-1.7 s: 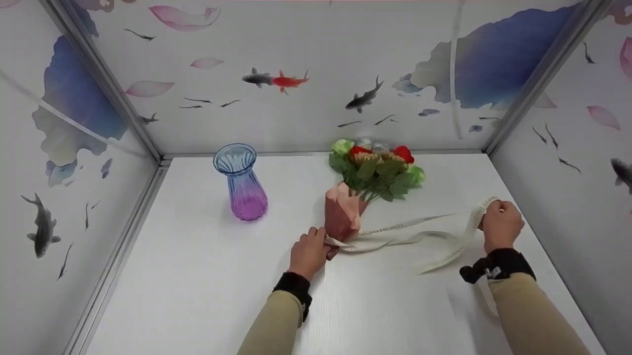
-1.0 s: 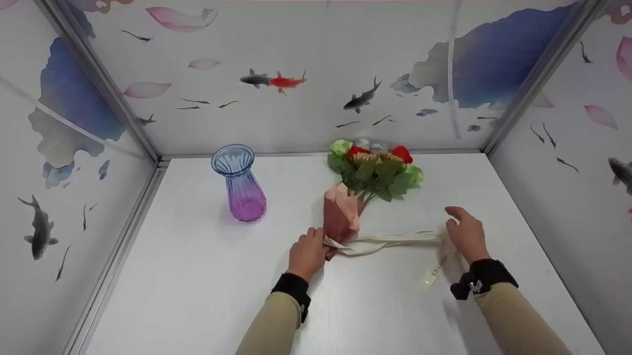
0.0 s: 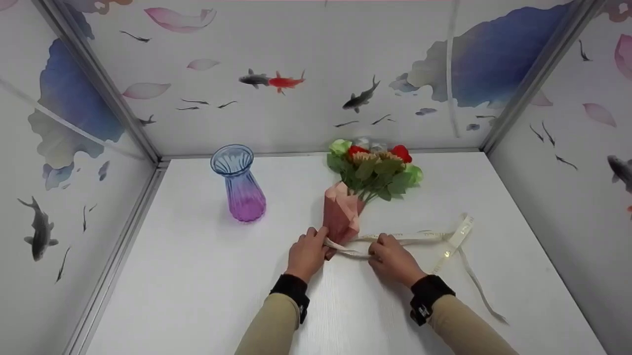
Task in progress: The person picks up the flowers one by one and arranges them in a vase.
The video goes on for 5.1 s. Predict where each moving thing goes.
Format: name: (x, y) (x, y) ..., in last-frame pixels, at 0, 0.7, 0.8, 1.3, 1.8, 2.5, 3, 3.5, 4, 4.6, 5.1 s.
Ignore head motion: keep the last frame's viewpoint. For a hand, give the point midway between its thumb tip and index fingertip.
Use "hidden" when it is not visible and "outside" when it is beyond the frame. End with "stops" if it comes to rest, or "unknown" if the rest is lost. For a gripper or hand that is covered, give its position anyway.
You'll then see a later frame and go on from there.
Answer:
cream ribbon: (395, 239) (385, 230) (386, 226) (380, 216) (365, 229) (348, 237) (313, 233) (277, 238) (273, 249) (247, 233) (247, 233)
pink wrapping paper: (341, 217) (339, 216) (340, 216) (340, 217) (341, 211) (342, 212) (334, 218) (326, 221) stops
left hand: (333, 240) (329, 243) (330, 243) (330, 242) (349, 229) (343, 219) (293, 203) (241, 229) (235, 229) (298, 230) (307, 233)
right hand: (375, 259) (416, 215) (424, 205) (403, 193) (363, 215) (353, 217) (350, 220) (348, 236) (351, 241) (356, 238) (365, 228)

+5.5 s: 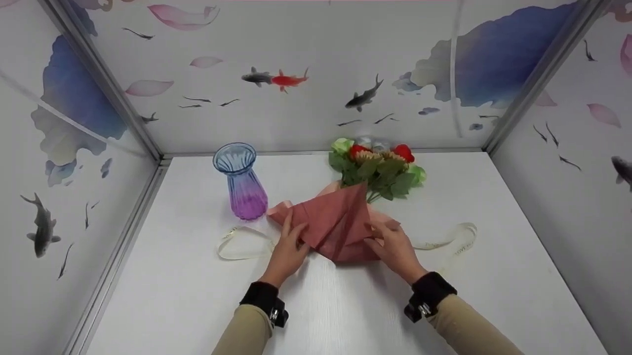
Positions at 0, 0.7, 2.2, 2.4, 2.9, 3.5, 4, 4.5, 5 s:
pink wrapping paper: (334, 225) (342, 227) (342, 227) (342, 227) (341, 229) (342, 230) (342, 232) (348, 225) (345, 228)
left hand: (314, 234) (325, 230) (341, 226) (333, 229) (327, 235) (337, 246) (329, 238) (309, 233) (291, 254)
right hand: (369, 232) (366, 245) (352, 255) (353, 260) (373, 258) (369, 266) (373, 265) (384, 262) (383, 262)

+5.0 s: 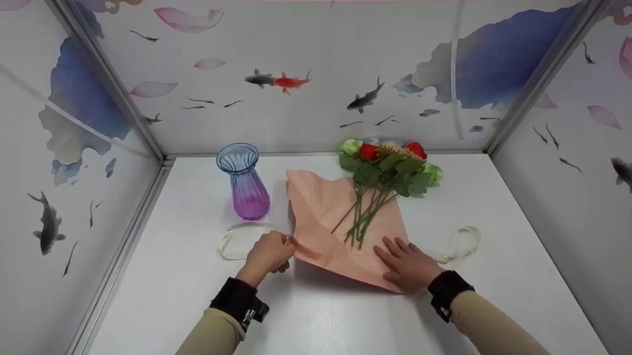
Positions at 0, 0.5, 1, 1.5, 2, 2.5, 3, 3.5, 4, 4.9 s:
left hand: (294, 253) (291, 259) (286, 276) (288, 280) (292, 278) (293, 277) (283, 248) (247, 198) (249, 182) (247, 181)

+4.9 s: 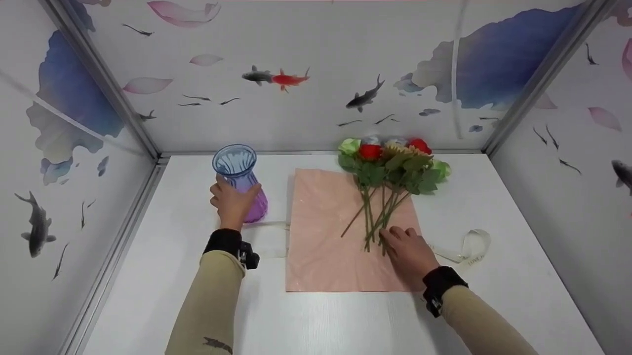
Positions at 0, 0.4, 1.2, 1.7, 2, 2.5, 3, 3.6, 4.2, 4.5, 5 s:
blue and purple glass vase: (242, 185) (242, 187) (247, 195) (250, 202) (251, 204) (253, 207) stops
left hand: (245, 181) (241, 179) (249, 187) (252, 197) (253, 200) stops

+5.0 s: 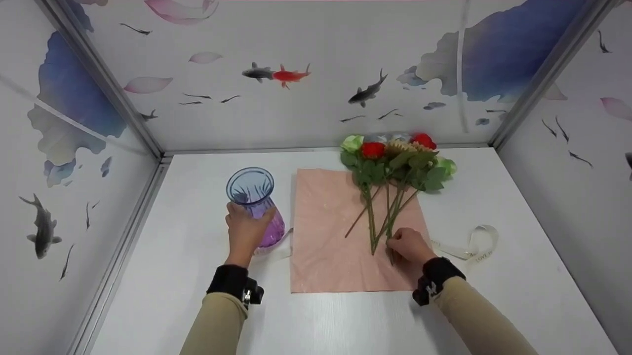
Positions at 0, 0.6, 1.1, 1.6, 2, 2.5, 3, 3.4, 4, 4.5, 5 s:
right hand: (395, 246) (394, 253) (392, 230) (386, 226) (385, 229) (387, 235) (399, 228) (407, 219) (390, 228) (390, 230) (363, 230)

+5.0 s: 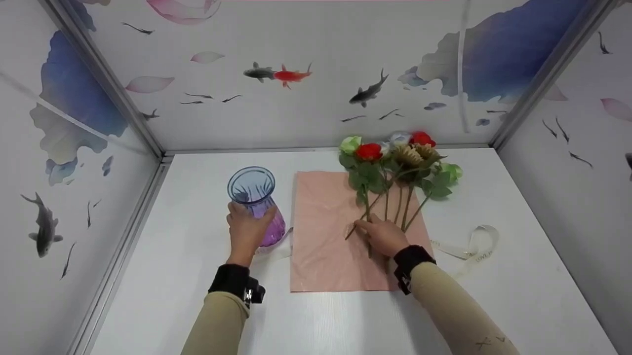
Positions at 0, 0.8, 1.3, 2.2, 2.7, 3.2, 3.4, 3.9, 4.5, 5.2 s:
pale blue-white rose: (387, 199) (387, 199) (387, 199) (389, 199) (391, 197) (410, 178) (423, 172) (443, 169) (447, 160) (419, 133)
right hand: (363, 229) (388, 234) (397, 235) (396, 234) (395, 226) (394, 213) (397, 207) (397, 197) (394, 183) (357, 164)

